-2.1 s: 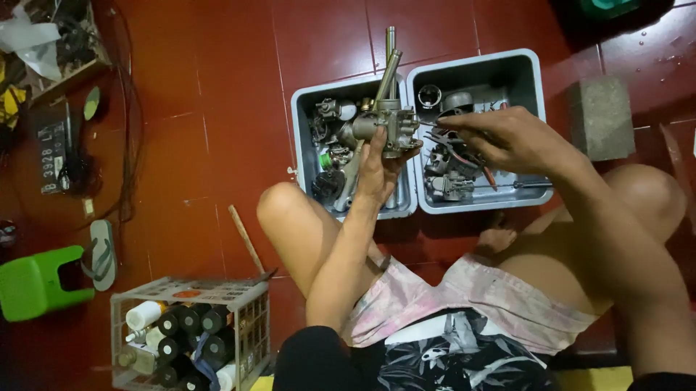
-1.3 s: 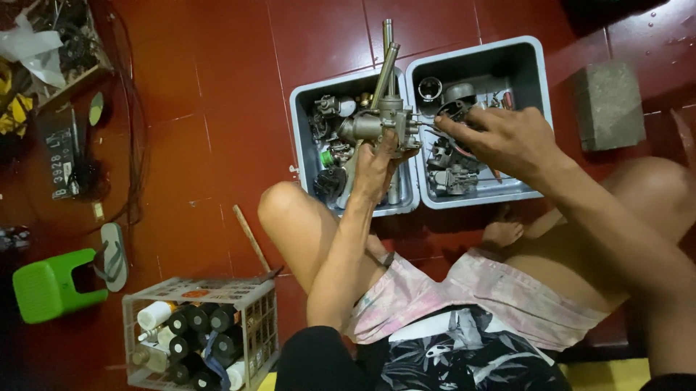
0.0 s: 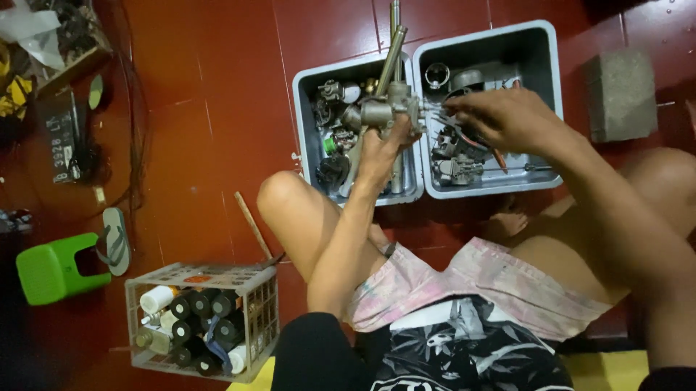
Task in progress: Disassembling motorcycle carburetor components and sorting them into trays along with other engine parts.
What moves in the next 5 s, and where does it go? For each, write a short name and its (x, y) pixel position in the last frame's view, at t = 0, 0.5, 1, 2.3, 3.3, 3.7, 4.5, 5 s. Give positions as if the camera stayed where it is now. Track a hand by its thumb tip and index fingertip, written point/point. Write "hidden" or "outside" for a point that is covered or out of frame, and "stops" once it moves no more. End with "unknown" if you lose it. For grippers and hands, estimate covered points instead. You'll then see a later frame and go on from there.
silver carburetor body: (391, 110) (391, 114) (405, 139) (404, 129) (398, 121) (398, 121) (395, 116) (410, 133)
left hand: (403, 117)/(397, 112) (401, 114)/(405, 122) (412, 141)/(428, 147) (383, 124)/(415, 126) (398, 120)/(411, 125) (400, 122)/(417, 123) (398, 128)/(408, 109) (382, 132)/(420, 119)
right hand: (460, 117)/(448, 112) (468, 124)/(430, 109) (464, 152)/(436, 131) (447, 134)/(431, 119) (445, 125)/(431, 108) (442, 127)/(431, 113) (462, 107)/(448, 89) (452, 142)/(432, 123)

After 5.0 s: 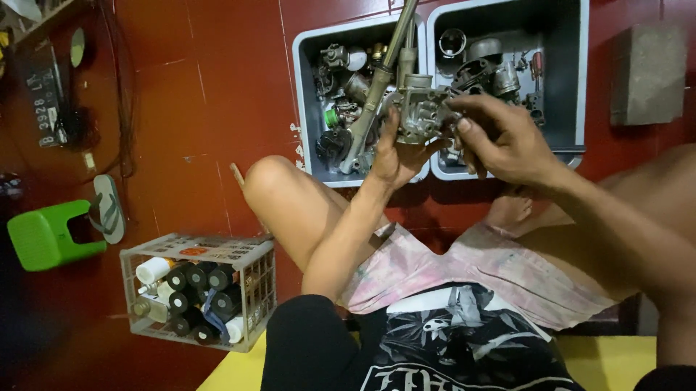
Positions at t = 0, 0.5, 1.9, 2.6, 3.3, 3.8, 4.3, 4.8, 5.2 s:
silver carburetor body: (420, 111) (420, 103) (418, 96) (483, 101) (511, 92) stops
motorcycle front fork leg: (380, 85) (380, 85) (380, 85) (380, 85) (380, 85) (377, 81) (295, 132) (288, 140) (290, 129)
left hand: (389, 108)/(431, 96) (400, 106)/(434, 91) (421, 113)/(439, 107) (428, 157)/(423, 160) (381, 126)/(362, 110) (378, 122)/(363, 109) (332, 140)/(327, 137) (328, 145)/(324, 143) (335, 129)/(332, 149)
right hand: (467, 125)/(447, 103) (460, 111)/(450, 92) (473, 107)/(465, 88) (510, 102)/(512, 106) (529, 99)/(527, 118) (533, 99)/(540, 113) (525, 59)/(534, 73) (394, 92)/(416, 81) (372, 123)/(380, 122)

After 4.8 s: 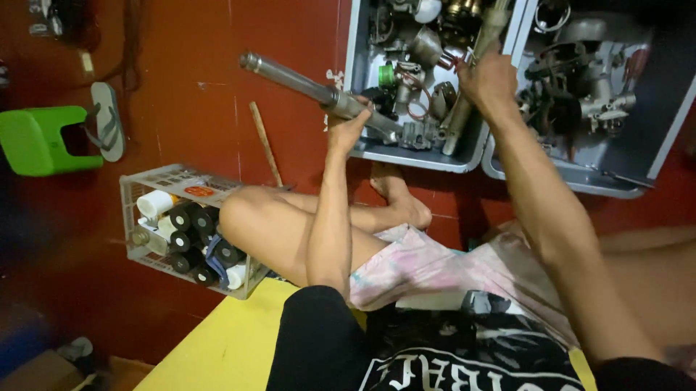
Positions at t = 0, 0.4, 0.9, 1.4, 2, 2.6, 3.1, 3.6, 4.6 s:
carburetor with green funnel and red hose: (408, 79) (408, 79) (406, 72) (433, 94) (471, 91) (520, 80) (499, 83) (481, 86) (490, 88)
motorcycle front fork leg: (335, 101) (340, 88) (325, 121) (343, 90) (362, 63) (346, 46) (366, 25) (378, 23) (376, 26)
brass cylinder cluster part: (461, 8) (461, 8) (461, 8) (461, 8) (461, 8) (461, 8) (461, 8) (461, 8) (446, 42)
left hand: (369, 108)/(366, 104) (384, 92)/(370, 112) (369, 103)/(354, 117) (375, 104)/(372, 96) (386, 84)/(384, 81) (378, 73)/(368, 73) (385, 56)/(378, 54) (390, 56)/(365, 49) (441, 62)/(443, 58)
right hand: (459, 61)/(488, 52) (421, 90)/(428, 90) (420, 91)/(424, 89) (455, 110)/(454, 107) (483, 108)/(483, 106) (525, 103)/(522, 104) (509, 110)/(509, 108) (479, 119)/(485, 121) (474, 124)/(481, 123)

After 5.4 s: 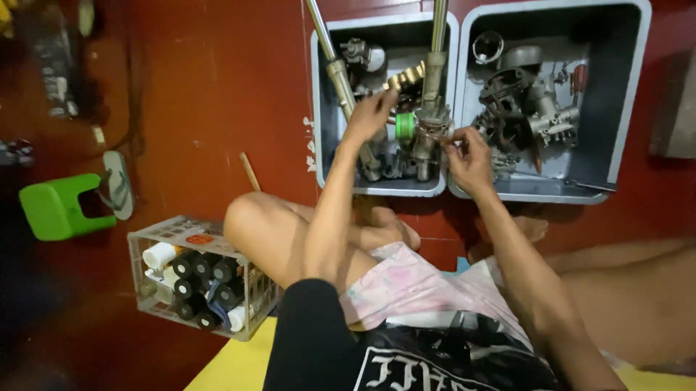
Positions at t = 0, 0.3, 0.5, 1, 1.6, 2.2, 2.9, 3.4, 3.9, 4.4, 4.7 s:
carburetor with green funnel and red hose: (427, 128) (431, 121) (462, 118) (456, 146) (495, 140) (487, 161) (447, 124) (439, 117) (438, 119) (419, 121) (418, 132)
left hand: (398, 97)/(395, 106) (435, 141)/(421, 93) (462, 149)/(446, 99) (449, 174)/(446, 107) (510, 175)/(483, 110) (489, 192)/(489, 105) (465, 149)/(449, 83) (456, 141)/(446, 88) (454, 142)/(449, 90) (444, 136)/(408, 82) (441, 147)/(411, 91)
right hand: (449, 144)/(449, 141) (462, 134)/(466, 132) (491, 148)/(496, 133) (557, 170)/(547, 121) (492, 144)/(526, 115) (497, 169)/(499, 123) (516, 164)/(500, 121) (510, 167)/(493, 127) (509, 168)/(488, 132) (586, 103)/(595, 95) (567, 142)/(582, 129)

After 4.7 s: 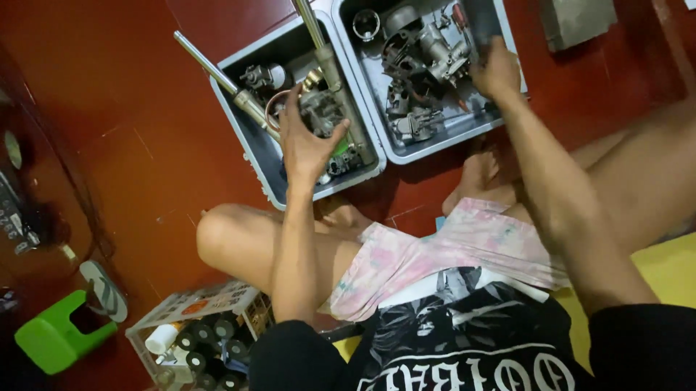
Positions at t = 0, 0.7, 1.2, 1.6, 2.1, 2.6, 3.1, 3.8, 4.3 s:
silver carburetor body: (445, 60) (452, 56) (452, 59) (423, 68) (339, 145) (326, 145) (329, 125) (308, 154) (308, 131)
carburetor with green funnel and red hose: (323, 115) (354, 111) (362, 95) (341, 77) (347, 76) (299, 55) (263, 48) (242, 43) (236, 47)
left hand: (348, 119)/(298, 82) (381, 127)/(346, 80) (381, 102)/(342, 82) (348, 96)/(343, 71) (305, 84)/(338, 56) (288, 78)/(301, 51) (295, 65)/(250, 42) (268, 63)/(259, 37) (267, 71)/(244, 53)
right hand: (477, 68)/(484, 50) (468, 69)/(463, 75) (463, 67)/(459, 73) (449, 26)/(450, 16) (403, 25)/(431, 35) (373, 27)/outside (353, 75)/(363, 79) (358, 113)/(362, 122) (379, 141)/(345, 112)

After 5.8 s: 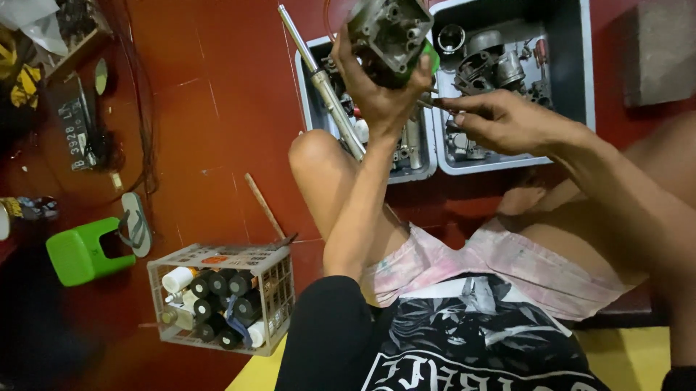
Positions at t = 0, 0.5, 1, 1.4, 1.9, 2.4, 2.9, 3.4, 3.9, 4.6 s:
silver carburetor body: (419, 100) (421, 98) (415, 94) (423, 96) (424, 96) (423, 97) (422, 97) (445, 115) (449, 94) (506, 48)
carburetor with green funnel and red hose: (391, 35) (390, 35) (363, 24) (369, 23) (372, 23) (373, 24) (369, 26) (407, 37) (381, 41) (310, 52)
left hand: (424, 58)/(349, 24) (422, 58)/(350, 24) (386, 48)/(335, 26) (394, 49)/(347, 34) (395, 44)/(341, 40) (395, 46)/(348, 33) (390, 47)/(340, 44) (422, 63)/(373, 31) (390, 49)/(373, 46) (312, 66)/(335, 44)
right hand: (456, 121)/(436, 103) (460, 134)/(434, 105) (451, 122)/(459, 112) (436, 110)/(448, 101) (440, 113)/(449, 99) (439, 115)/(450, 91) (444, 112)/(447, 101) (472, 70)/(477, 60) (471, 62)/(467, 61) (537, 31)/(538, 33)

